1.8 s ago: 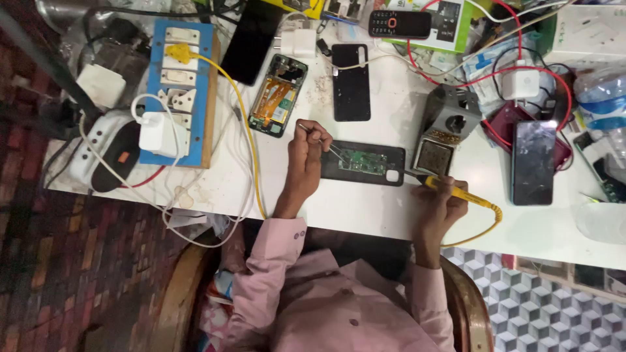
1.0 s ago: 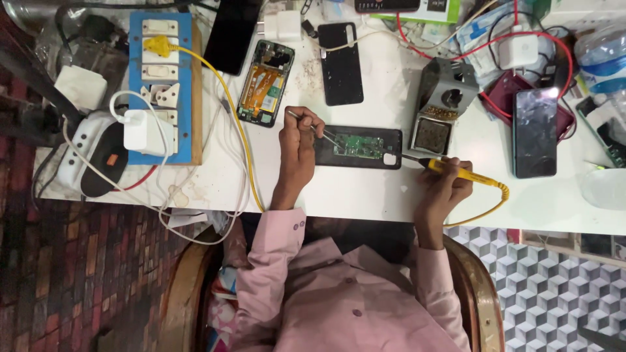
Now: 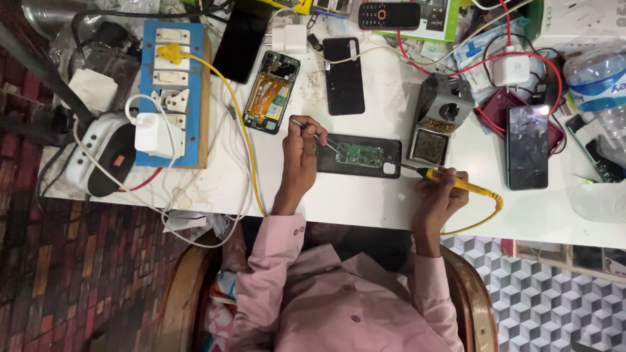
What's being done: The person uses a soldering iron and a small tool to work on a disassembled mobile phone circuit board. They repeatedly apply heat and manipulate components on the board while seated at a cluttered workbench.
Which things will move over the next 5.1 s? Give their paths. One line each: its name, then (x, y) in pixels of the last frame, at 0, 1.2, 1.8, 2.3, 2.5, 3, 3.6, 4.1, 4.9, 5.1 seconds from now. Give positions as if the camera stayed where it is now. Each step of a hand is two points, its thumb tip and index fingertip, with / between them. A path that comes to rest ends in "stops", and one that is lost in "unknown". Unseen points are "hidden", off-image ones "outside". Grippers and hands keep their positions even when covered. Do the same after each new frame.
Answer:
left hand: (309, 124)/(316, 131) (309, 127)/(317, 132) (310, 127)/(317, 133) (310, 128)/(318, 132) (310, 128)/(317, 132) (313, 126)/(319, 131) (316, 127)/(321, 133) (318, 128)/(325, 134) (322, 128)/(330, 134) (326, 131)/(331, 137)
right hand: (454, 169)/(439, 174) (448, 167)/(437, 173) (438, 166)/(430, 172) (466, 173)/(452, 180) (466, 176)/(451, 182) (461, 172)/(446, 181) (447, 167)/(437, 177) (445, 171)/(434, 176) (443, 168)/(430, 171) (441, 168)/(428, 171)

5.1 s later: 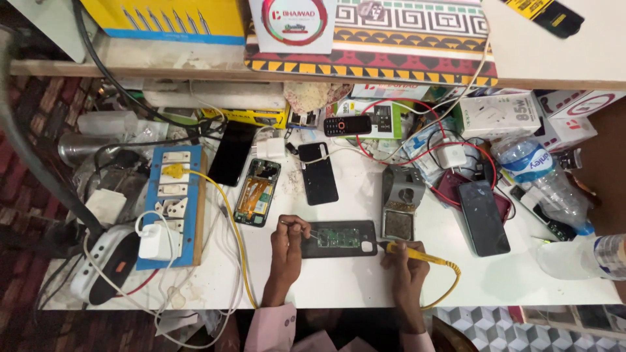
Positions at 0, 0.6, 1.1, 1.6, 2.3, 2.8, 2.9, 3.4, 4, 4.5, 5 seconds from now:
yellow soldering iron: (404, 251) (398, 251) (400, 251) (399, 248) (417, 247) (416, 254) (412, 252) (408, 253) (407, 251) (408, 250) (431, 252)
left hand: (297, 223)/(303, 227) (294, 224)/(300, 229) (298, 224)/(302, 230) (299, 226)/(304, 232) (299, 229)/(304, 235) (298, 231)/(305, 238) (298, 232)/(304, 238) (296, 233)/(304, 240) (298, 228)/(305, 236) (297, 228)/(305, 233) (317, 237)/(303, 238)
right hand: (402, 242)/(393, 246) (399, 244)/(390, 250) (397, 243)/(389, 251) (399, 243)/(389, 246) (420, 245)/(410, 242) (414, 242)/(409, 248) (411, 243)/(407, 248) (406, 243)/(399, 248) (402, 239)/(397, 245) (403, 240)/(397, 248) (436, 245)/(422, 246)

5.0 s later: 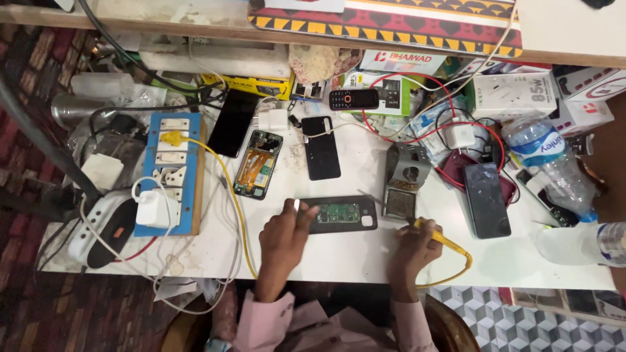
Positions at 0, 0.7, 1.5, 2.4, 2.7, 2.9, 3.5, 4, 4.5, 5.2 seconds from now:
yellow soldering iron: (425, 229) (422, 227) (414, 235) (419, 237) (426, 238) (427, 237) (424, 236) (416, 235) (412, 234) (395, 231)
metal tweezers: (297, 206) (297, 204) (301, 203) (323, 207) (320, 199) (317, 199) (310, 183) (297, 206) (300, 192) (295, 205)
black phone cover with square camera cutout: (339, 214) (327, 220) (320, 223) (322, 223) (321, 220) (321, 219) (321, 213) (324, 223) stops
green circuit board: (338, 213) (326, 220) (321, 224) (324, 226) (322, 223) (320, 220) (315, 204) (318, 211) stops
left hand: (313, 207)/(300, 208) (307, 221)/(288, 196) (307, 220)/(294, 196) (320, 250)/(323, 194) (317, 248)/(314, 191) (318, 247)/(311, 191) (316, 233)/(302, 177) (318, 209)/(306, 182) (302, 192)/(308, 187) (289, 191)/(296, 186)
right hand: (431, 222)/(417, 223) (432, 223)/(418, 221) (412, 225)/(408, 233) (422, 225)/(416, 232) (435, 230)/(420, 236) (440, 232)/(422, 237) (436, 229)/(424, 236) (420, 225)/(413, 234) (414, 224)/(408, 231) (392, 220)/(389, 229)

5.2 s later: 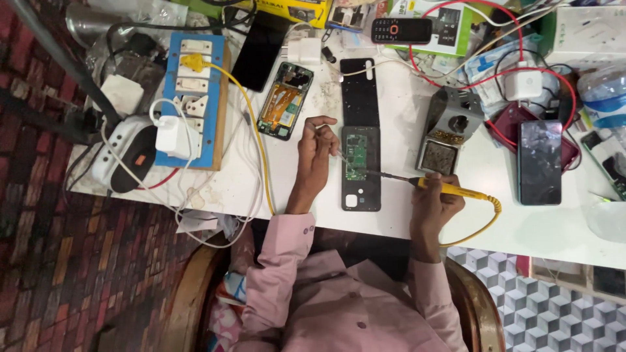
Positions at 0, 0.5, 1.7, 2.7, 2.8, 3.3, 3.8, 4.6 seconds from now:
left hand: (328, 130)/(335, 125) (328, 133)/(337, 128) (325, 139)/(334, 143) (328, 139)/(331, 145) stops
right hand: (436, 174)/(430, 183) (437, 172)/(430, 182) (456, 176)/(445, 185) (443, 178)/(435, 186) (444, 178)/(436, 185) (447, 180)/(438, 185) (442, 179)/(433, 185) (438, 178)/(429, 181)

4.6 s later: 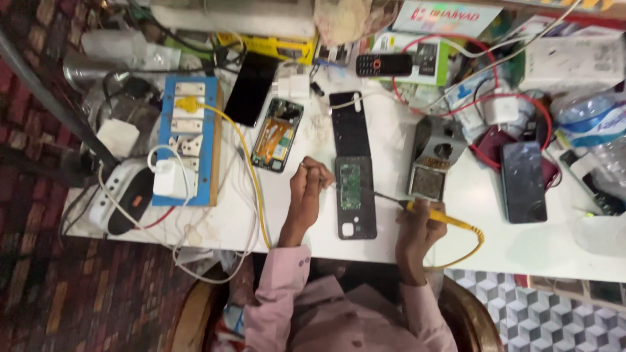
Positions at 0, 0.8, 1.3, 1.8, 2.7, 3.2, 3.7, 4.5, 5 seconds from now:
yellow soldering iron: (424, 210) (424, 214) (421, 209) (432, 200) (420, 198) (418, 197) (420, 199) (427, 198) (426, 201)
right hand: (425, 200)/(417, 203) (424, 203)/(417, 205) (419, 201)/(411, 203) (434, 199)/(423, 198) (417, 189)/(412, 188) (417, 188)/(409, 187) (420, 188)/(410, 188) (430, 189)/(419, 190) (426, 190)/(415, 191)

